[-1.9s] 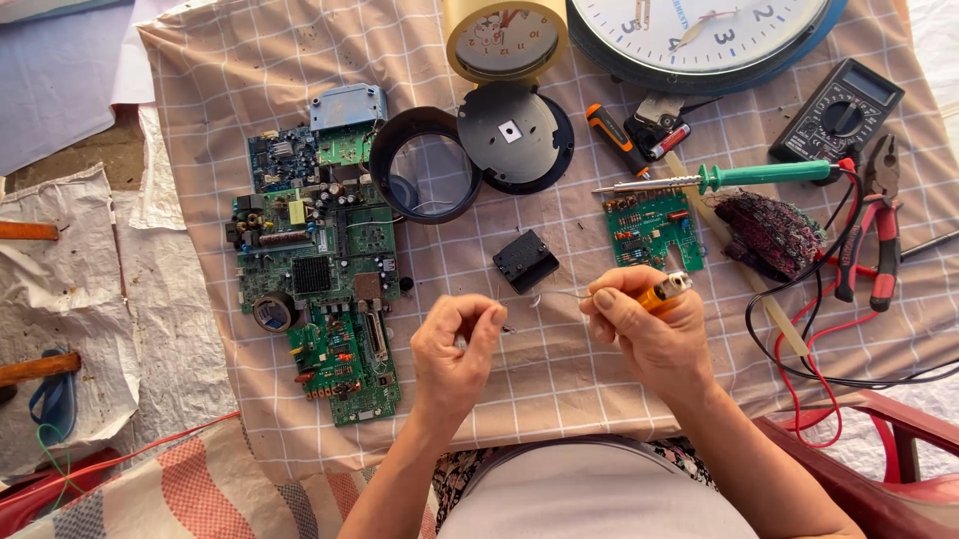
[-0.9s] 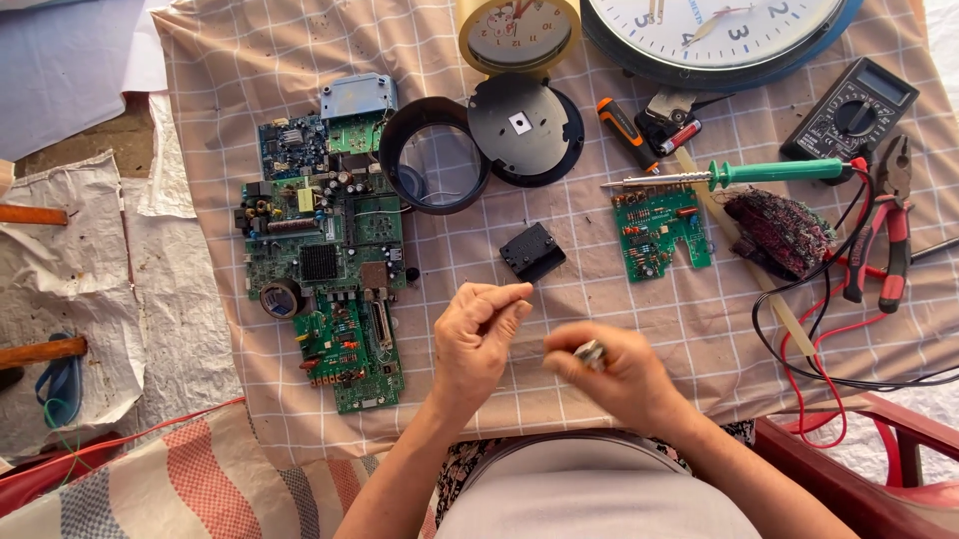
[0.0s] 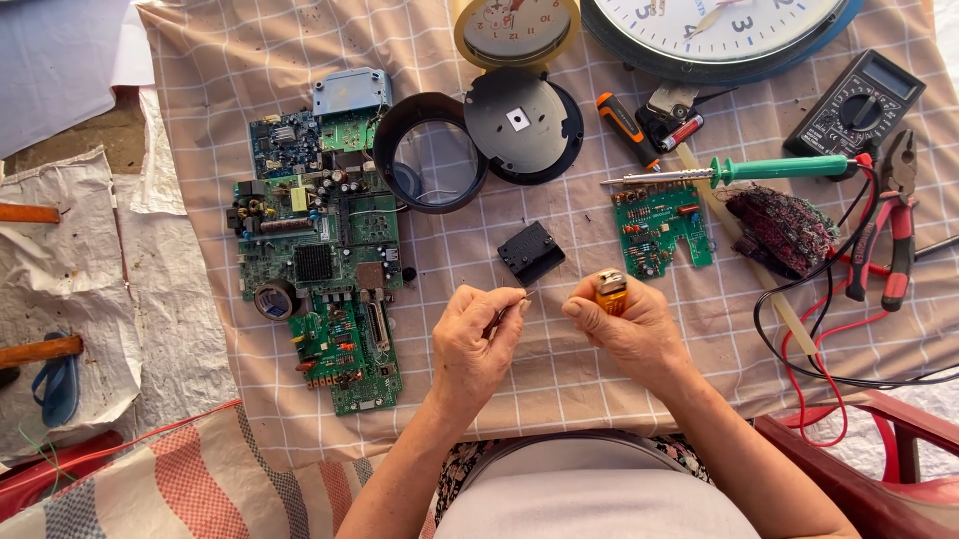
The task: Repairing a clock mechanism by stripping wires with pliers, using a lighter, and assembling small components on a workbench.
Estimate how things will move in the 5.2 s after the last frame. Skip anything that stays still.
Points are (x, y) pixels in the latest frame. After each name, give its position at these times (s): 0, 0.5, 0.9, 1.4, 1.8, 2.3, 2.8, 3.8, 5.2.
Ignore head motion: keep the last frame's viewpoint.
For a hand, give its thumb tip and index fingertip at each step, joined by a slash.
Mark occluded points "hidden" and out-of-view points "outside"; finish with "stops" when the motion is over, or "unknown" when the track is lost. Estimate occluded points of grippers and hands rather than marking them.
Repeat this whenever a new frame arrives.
orange lighter: (611, 292) (592, 313) (583, 312) (592, 302) (617, 286) (573, 282) (576, 284) hidden hidden
thin white wire: (517, 304) (530, 305) (535, 306) (530, 308) (489, 292) (498, 284) (510, 284) (534, 289) (556, 288)
left hand: (520, 304)/(523, 298) (532, 307)/(536, 301) (541, 310)/(545, 302) (535, 306)/(539, 298) (491, 291)/(492, 285) (498, 282)/(498, 275) (499, 286)/(503, 287) (525, 294)/(529, 294) (544, 294)/(548, 289)
right hand: (568, 301)/(577, 304) (594, 273)/(579, 332) (586, 266)/(568, 328) (613, 254)/(573, 311) (646, 268)/(600, 288) (551, 291)/(565, 244) (553, 291)/(565, 259) (591, 256)/(585, 296) (582, 259)/(583, 302)

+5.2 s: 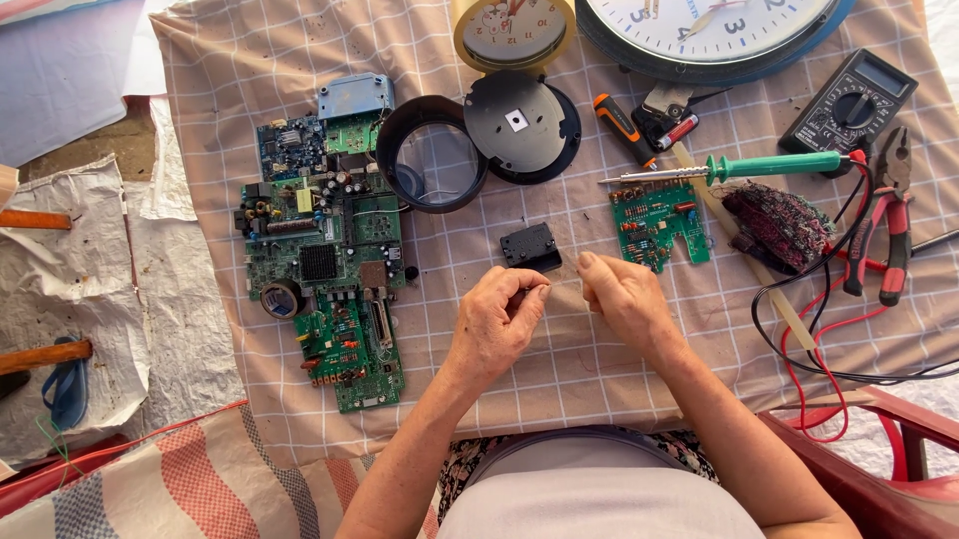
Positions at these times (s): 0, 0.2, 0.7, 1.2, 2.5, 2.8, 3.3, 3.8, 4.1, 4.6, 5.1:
orange lighter: hidden (588, 281) (581, 279) (577, 275) (597, 311) (585, 339) (818, 254) (761, 236) (744, 229) (744, 237) (814, 216)
thin white wire: (554, 283) (555, 282) (556, 281) (493, 282) (563, 313) hidden hidden hidden hidden hidden (744, 272)
left hand: (543, 289)/(546, 285) (542, 288)/(544, 286) (545, 288)/(546, 284) (487, 289)/(491, 290) (546, 323)/(555, 315) (559, 337)/(566, 326) (483, 344)/(486, 331) (490, 308)/(467, 280) (500, 253)/(490, 235) (482, 240)/(483, 228) (484, 241)/(487, 230)
right hand: (580, 256)/(582, 298) (591, 250)/(579, 294) (584, 249)/(572, 290) (584, 249)/(571, 292) (572, 326)/(575, 303) (559, 359)/(555, 330) (793, 263)/(807, 247) (745, 251)/(756, 240) (732, 246)/(745, 238) (726, 254)/(738, 250) (794, 226)/(816, 204)

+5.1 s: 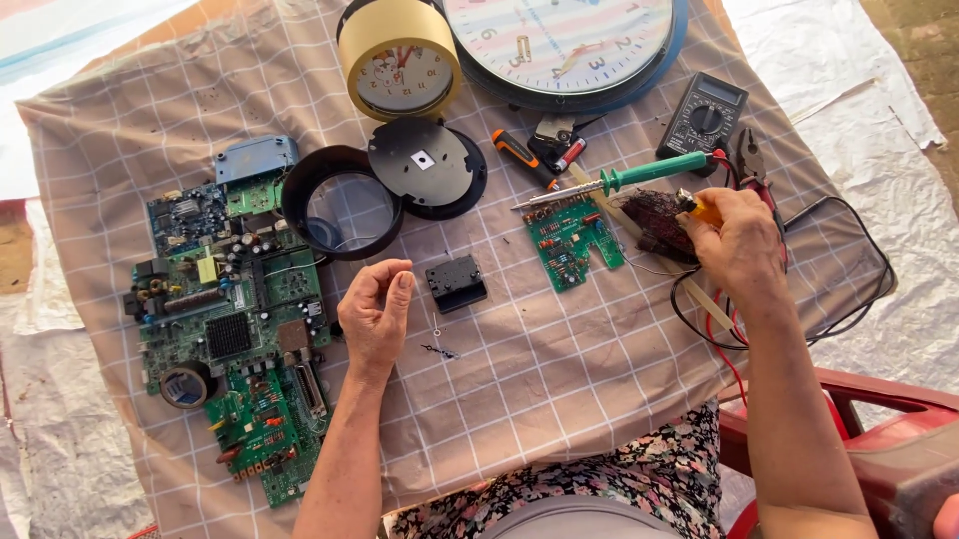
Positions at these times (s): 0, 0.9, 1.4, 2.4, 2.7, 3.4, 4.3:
orange lighter: (700, 210) (697, 195) (696, 186) stops
thin white wire: (656, 269) (649, 272) (646, 270) (639, 266) (630, 261) hidden (529, 273)
left hand: (405, 276)/(406, 265) (417, 276)/(416, 270) (448, 309)/(421, 262) (456, 308)/(430, 256) (458, 310)/(429, 255) (460, 311)/(431, 256) (413, 284)/(418, 255)
right hand: (686, 220)/(698, 198) (666, 195)/(668, 187) (594, 182)/(593, 180) (622, 191)/(618, 168) (614, 188)/(620, 179) (599, 226)/(601, 227) (527, 245)/(530, 237)

